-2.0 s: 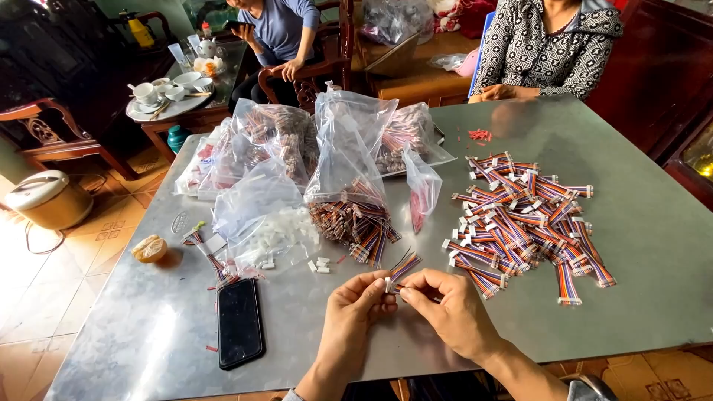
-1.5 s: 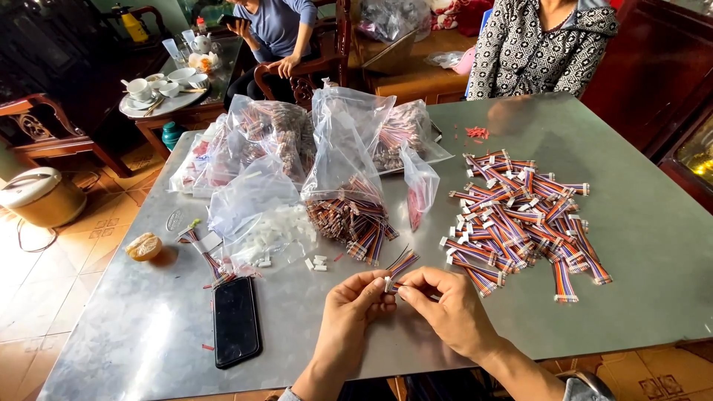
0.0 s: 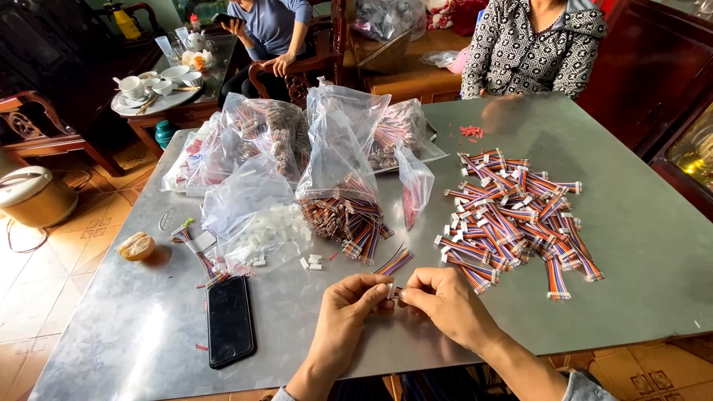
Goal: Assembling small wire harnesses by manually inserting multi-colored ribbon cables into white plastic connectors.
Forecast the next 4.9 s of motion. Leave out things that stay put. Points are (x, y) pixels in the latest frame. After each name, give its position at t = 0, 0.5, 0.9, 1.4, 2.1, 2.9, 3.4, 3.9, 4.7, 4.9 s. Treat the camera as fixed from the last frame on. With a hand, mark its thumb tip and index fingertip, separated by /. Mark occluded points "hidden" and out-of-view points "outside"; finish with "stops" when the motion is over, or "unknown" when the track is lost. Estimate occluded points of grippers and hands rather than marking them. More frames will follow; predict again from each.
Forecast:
multi-colored ribbon cable: (400, 293) (400, 293) (403, 293) (399, 294) (402, 295) (393, 292) (390, 292) (433, 269) (457, 270) (457, 270)
white plastic connector: (391, 291) (392, 291) (394, 292) (392, 294) (392, 295) (388, 290) (405, 277) (421, 266) (433, 254) (433, 254)
left hand: (385, 286)/(393, 282) (386, 287)/(393, 281) (388, 296)/(395, 285) (385, 295)/(392, 289) (385, 297)/(394, 289) (385, 287)/(386, 302) (382, 282)/(378, 302) (379, 282)/(374, 268) (366, 283)/(359, 248) (383, 290)/(371, 259)
right hand: (403, 293)/(405, 308) (403, 294)/(408, 309) (409, 295)/(416, 310) (401, 294)/(410, 305) (402, 301)/(407, 311) (393, 294)/(392, 305) (387, 296)/(392, 312) (426, 272)/(428, 278) (403, 288)/(415, 290) (391, 291)/(393, 295)

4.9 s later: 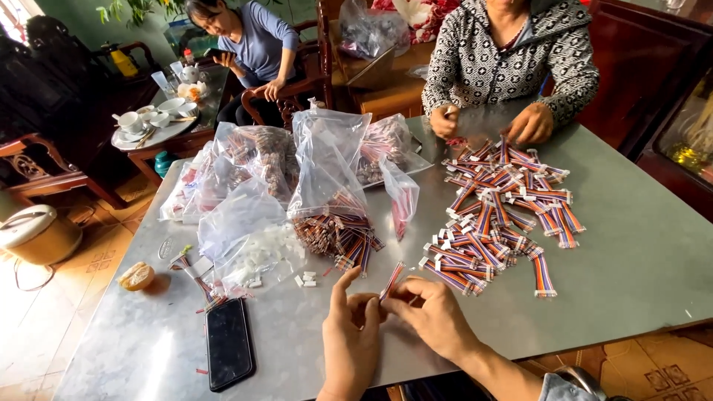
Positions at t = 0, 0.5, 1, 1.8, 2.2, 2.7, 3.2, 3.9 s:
multi-colored ribbon cable: (390, 284) (392, 285) (392, 287) (400, 300) (395, 327) (399, 335) (399, 334) (391, 301)
left hand: (374, 302)/(361, 272) (388, 307)/(364, 267) (391, 312)/(369, 268) (393, 324)/(382, 272) (390, 301)/(387, 296) (390, 300)/(391, 307) (390, 302)/(389, 307) (383, 294)/(382, 298)
right hand: (382, 303)/(384, 307) (388, 300)/(394, 307) (386, 302)/(389, 306) (394, 290)/(399, 299) (388, 308)/(397, 319) (386, 308)/(404, 324) (387, 309)/(407, 324) (388, 299)/(394, 315)

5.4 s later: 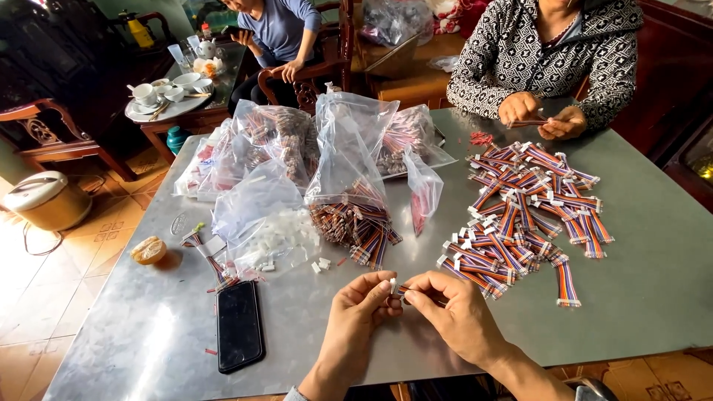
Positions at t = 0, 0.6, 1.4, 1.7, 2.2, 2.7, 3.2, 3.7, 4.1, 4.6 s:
white plastic connector: (393, 286) (398, 292) (404, 298) (398, 295) (398, 294) (398, 294) (403, 296) stops
left hand: (389, 284)/(394, 278) (393, 289)/(400, 284) (398, 302)/(403, 289) (395, 298)/(400, 288) (398, 299)/(402, 288) stops
right hand: (408, 292)/(404, 302) (412, 293)/(417, 309) (419, 299)/(425, 315) (414, 294)/(421, 306) (416, 294)/(424, 308) (413, 297)/(417, 306) (416, 299)/(421, 314) (414, 300)/(426, 315) (412, 297)/(412, 307) (412, 295)/(419, 310)

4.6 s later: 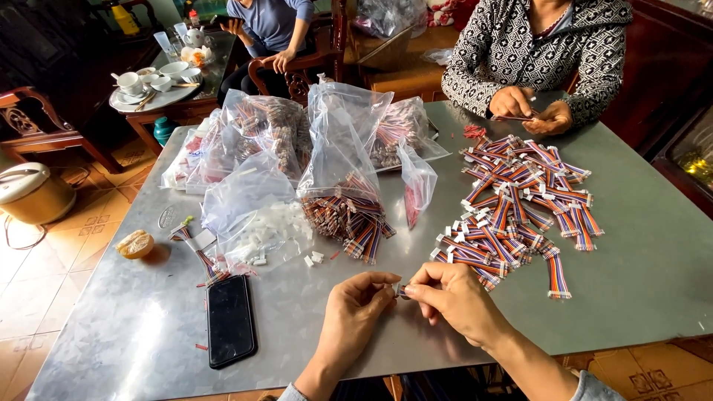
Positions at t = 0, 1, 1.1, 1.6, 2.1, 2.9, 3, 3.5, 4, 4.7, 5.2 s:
left hand: (390, 289)/(401, 282) (391, 290)/(399, 281) (391, 288)/(399, 281) (392, 290)/(401, 285) (392, 292)/(402, 285) (391, 291)/(402, 284) (391, 292)/(403, 284) (391, 292)/(401, 283) (389, 290)/(399, 284) (390, 279)/(393, 297) (394, 282)/(395, 298)

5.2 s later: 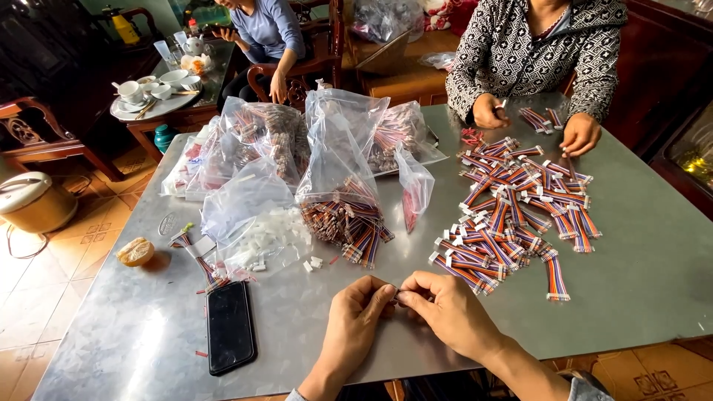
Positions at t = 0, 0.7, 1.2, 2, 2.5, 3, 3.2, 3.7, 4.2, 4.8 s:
multi-colored ribbon cable: (399, 295) (396, 293) (395, 293) (462, 265) (471, 252) hidden hidden hidden hidden hidden
white plastic connector: (396, 294) hidden hidden (437, 255) (449, 246) hidden hidden hidden hidden hidden
multi-colored ribbon cable: hidden hidden hidden (376, 244) (374, 265) (401, 282) (404, 287) (411, 318) (403, 336) (392, 301)
left hand: (392, 287)/(393, 302) (387, 283)/(383, 304) (386, 283)/(384, 302) (373, 263)/(367, 258) (369, 289)/(374, 284) (397, 308)/(382, 277) (402, 310)/(384, 269) (401, 302)/(398, 287) (400, 308)/(394, 312) (388, 292)/(385, 307)
right hand: (400, 294)/(403, 307) (395, 298)/(402, 311) (394, 295)/(408, 307) (459, 278)/(466, 261) (469, 266)/(479, 245) (394, 304)/(391, 304) (397, 301)/(397, 310) (402, 300)/(405, 310) (393, 313)/(406, 332) (391, 303)/(389, 314)

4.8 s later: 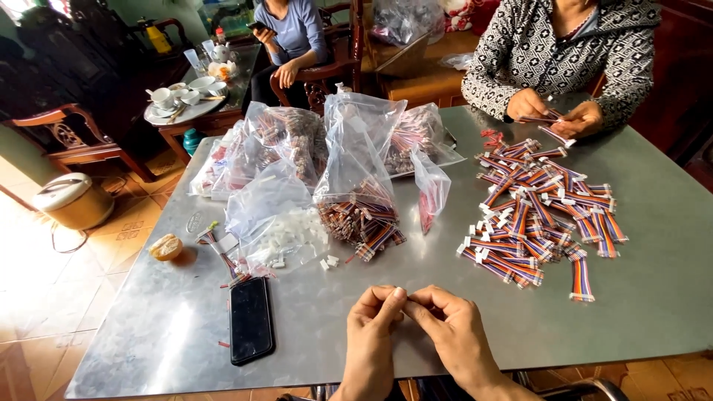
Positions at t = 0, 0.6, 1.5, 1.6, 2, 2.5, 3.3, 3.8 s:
multi-colored ribbon cable: (405, 301) (415, 296) (416, 291) (417, 291) (417, 293) (419, 296) (421, 298) (424, 298)
white plastic connector: (324, 265) (316, 265) (402, 287) (404, 288) (405, 290) (409, 294) stops
left hand: (402, 292)/(398, 306) (324, 264)/(320, 259) (398, 284)/(408, 278) (398, 285)/(409, 278) (400, 286)/(412, 279) (404, 288)/(415, 285) (404, 298)/(417, 291) (404, 297)/(417, 289)
right hand: (404, 303)/(402, 313) (414, 300)/(415, 312) (418, 294)/(416, 306) (418, 295)/(417, 307) (418, 295)/(417, 308) (420, 297)/(425, 315) (424, 297)/(427, 312) (421, 304)/(427, 317)

